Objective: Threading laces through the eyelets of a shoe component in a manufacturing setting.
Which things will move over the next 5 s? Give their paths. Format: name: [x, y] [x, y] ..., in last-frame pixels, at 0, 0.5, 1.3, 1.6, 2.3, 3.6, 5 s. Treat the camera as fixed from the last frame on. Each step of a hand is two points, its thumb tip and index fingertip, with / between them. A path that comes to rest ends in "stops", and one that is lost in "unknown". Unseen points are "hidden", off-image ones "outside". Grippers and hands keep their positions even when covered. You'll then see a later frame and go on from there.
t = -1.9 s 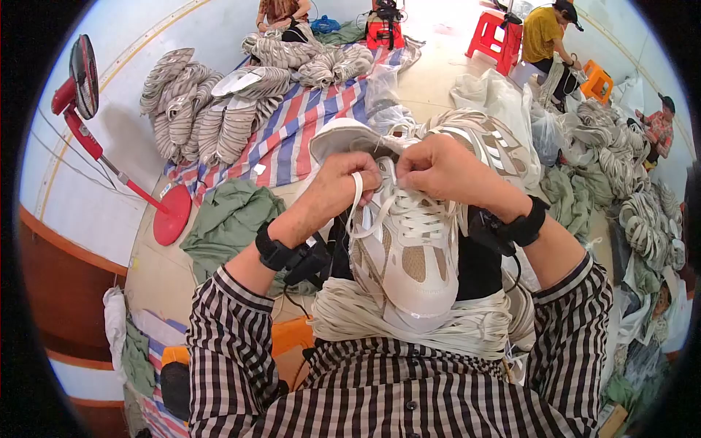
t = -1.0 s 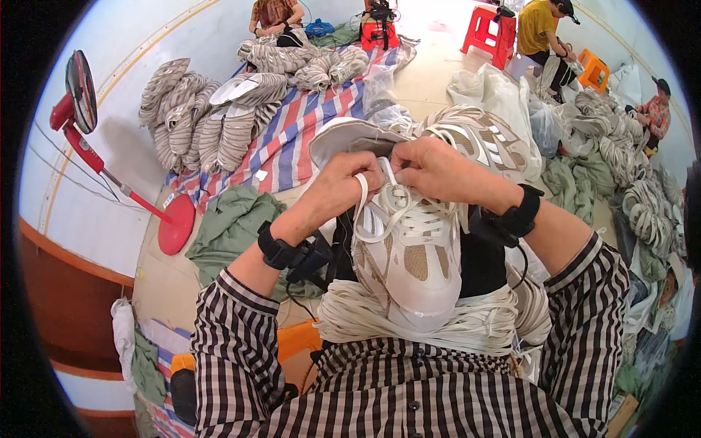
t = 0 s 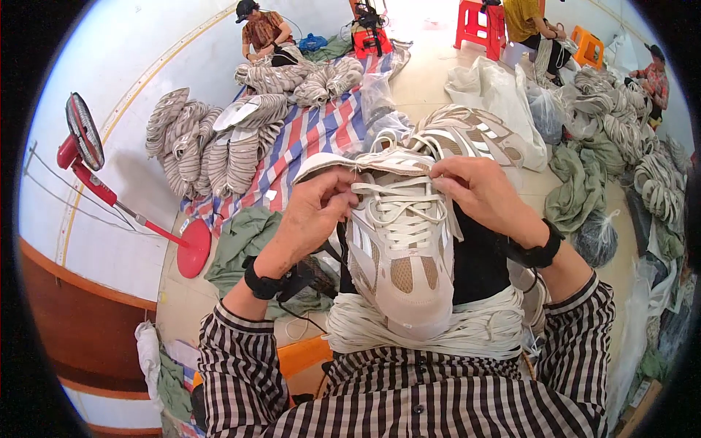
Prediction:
left hand: [347, 196]/[356, 182] [354, 203]/[361, 198] [369, 174]/[381, 174] [379, 176]/[390, 178] [413, 189]/[413, 192] [374, 181]/[369, 177] [303, 233]/[300, 205]
right hand: [441, 181]/[438, 174] [432, 180]/[434, 175] [424, 179]/[425, 176] [430, 180]/[429, 178] [445, 193]/[433, 183] [451, 162]/[437, 176] [461, 229]/[457, 211]

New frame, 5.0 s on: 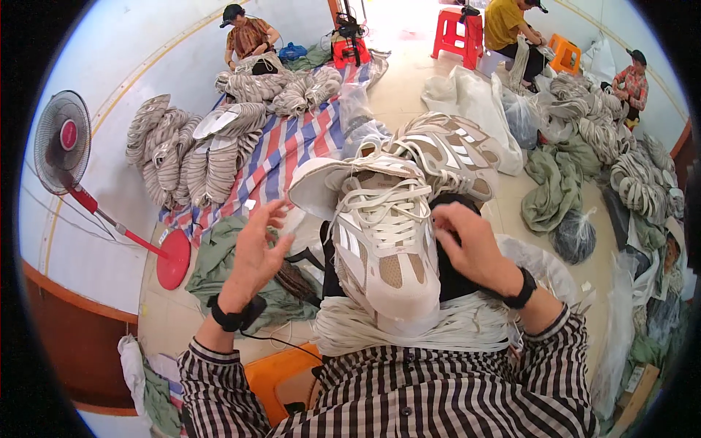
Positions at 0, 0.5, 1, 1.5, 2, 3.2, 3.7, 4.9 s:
white and tan shoe upper: [383, 241] [387, 222] [389, 213] [334, 148] [395, 155] [325, 146] [298, 150] [329, 166]
white flat shoelace: [389, 210] [394, 195] [399, 190] [344, 121] [374, 122] hidden hidden [335, 139]
stack of unlaced shoe uppers: hidden hidden hidden [370, 268] [370, 268] [370, 268] [370, 268] [364, 226]
left hand: [289, 238]/[285, 210] [321, 171]/[325, 160] [337, 106]/[346, 97] [314, 72]/[319, 65] [315, 81]/[331, 71] [294, 189]/[291, 138] [258, 157]/[253, 147] [373, 292]/[403, 267]
right hand: [443, 229]/[439, 212] [433, 240]/[428, 204] [450, 249]/[439, 211] [404, 183]/[396, 165] [428, 186]/[428, 152] [362, 141]/[356, 121] [393, 174]/[390, 168] [410, 215]/[410, 216]

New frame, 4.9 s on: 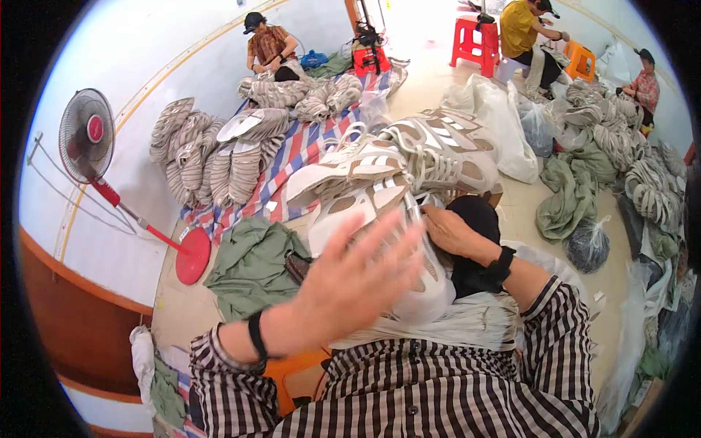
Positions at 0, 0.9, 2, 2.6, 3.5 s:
stack of unlaced shoe uppers: [378, 224] [394, 247] [391, 249] [380, 257] [366, 255]
stack of laced shoe uppers: [444, 148] [444, 148] [444, 148] [444, 148] [402, 142]
left hand: [381, 280]/[408, 259] [356, 202]/[348, 194] [338, 201]/[331, 177] [308, 214]/[300, 193] [298, 210]/[298, 197]
right hand: [423, 217]/[424, 218] [420, 218]/[419, 221] [437, 236]/[441, 227] [428, 254]/[441, 248] [443, 174]/[452, 178]

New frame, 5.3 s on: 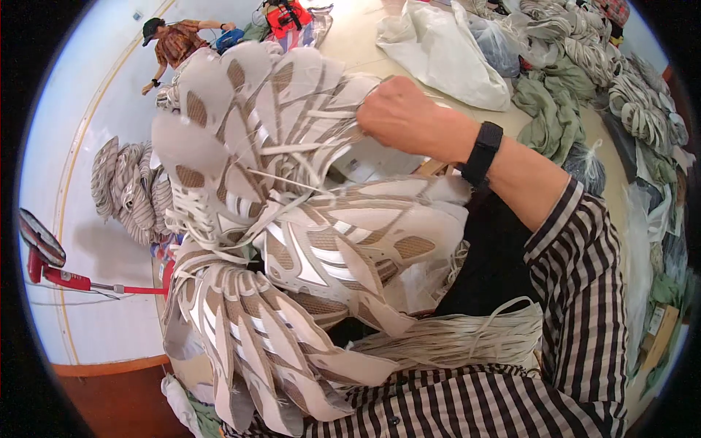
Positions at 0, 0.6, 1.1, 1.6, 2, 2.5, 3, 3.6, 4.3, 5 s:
stack of unlaced shoe uppers: [285, 323] [305, 325] [290, 338] [288, 332] [292, 328] [296, 333] [294, 337] [294, 338] [307, 359] [300, 357]
stack of laced shoe uppers: [257, 131] [286, 155] [307, 158] [316, 145] [318, 148] [283, 174] stops
left hand: [312, 234]/[301, 220] [212, 312]/[211, 292] unknown
right hand: [379, 126]/[385, 122] [407, 210]/[394, 196] [404, 301]/[408, 279] [427, 272]/[412, 242] [427, 249]/[417, 230] [352, 258]/[361, 242] [308, 270]/[304, 249] [329, 283]/[304, 245] [324, 287]/[303, 244] [346, 295]/[314, 264]

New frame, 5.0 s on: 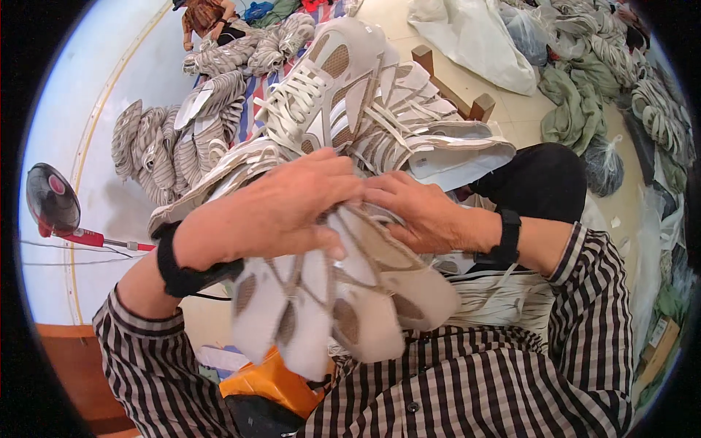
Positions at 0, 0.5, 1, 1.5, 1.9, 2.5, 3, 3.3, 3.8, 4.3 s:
stack of unlaced shoe uppers: [340, 279] [368, 259] [348, 239] [359, 215] [360, 211] [381, 193] [381, 214] [388, 207] [373, 181] [375, 183]
stack of laced shoe uppers: [361, 104] [361, 104] [361, 104] [361, 104] [375, 101] [381, 68] [368, 57] stops
left hand: [349, 259]/[349, 211] [332, 266]/[350, 218] [235, 234]/[236, 211] [287, 154]/[284, 128] [285, 153]/[281, 132] [318, 118]/[308, 96] [313, 131]/[313, 112] [308, 143]/[298, 109] [268, 161]/[242, 144] [280, 157]/[285, 141]
right hand: [390, 229]/[364, 196] [406, 197]/[382, 184] [445, 226]/[435, 197] [421, 237]/[407, 214] [453, 156]/[453, 138] [444, 117]/[454, 121] [328, 158]/[326, 130] [329, 139]/[337, 110] [338, 126]/[349, 108] [342, 96]/[348, 104]

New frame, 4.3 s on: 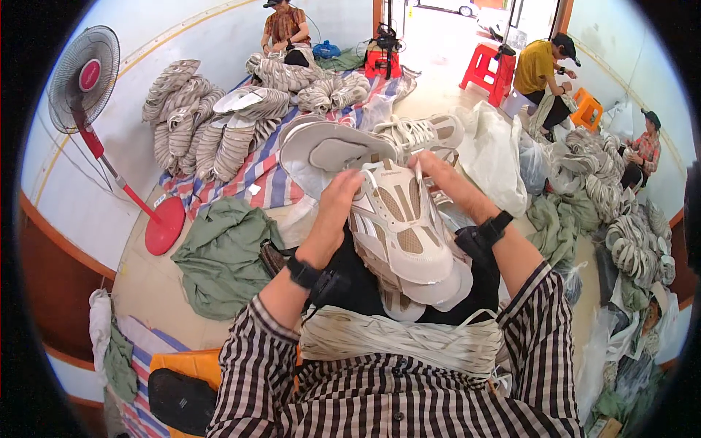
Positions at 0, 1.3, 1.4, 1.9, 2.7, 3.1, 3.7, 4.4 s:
stack of unlaced shoe uppers: [405, 232] [404, 243] [403, 238] [415, 243] [408, 234] stops
white flat shoelace: hidden hidden hidden hidden [410, 319] [417, 326] [438, 324] [515, 163]
left hand: [362, 177]/[363, 168] [324, 200]/[332, 179] [331, 204]/[342, 182] [397, 213]/[396, 189] [349, 310]/[360, 300] [386, 321]/[399, 313] [375, 318]/[388, 313] [58, 129]/[66, 119]
right hand: [421, 159]/[414, 167] [414, 173]/[405, 178] [414, 169]/[405, 175] [412, 168]/[408, 176] [474, 342]/[475, 336] [445, 355]/[448, 350] [488, 330]/[484, 329] [620, 288]/[608, 282]

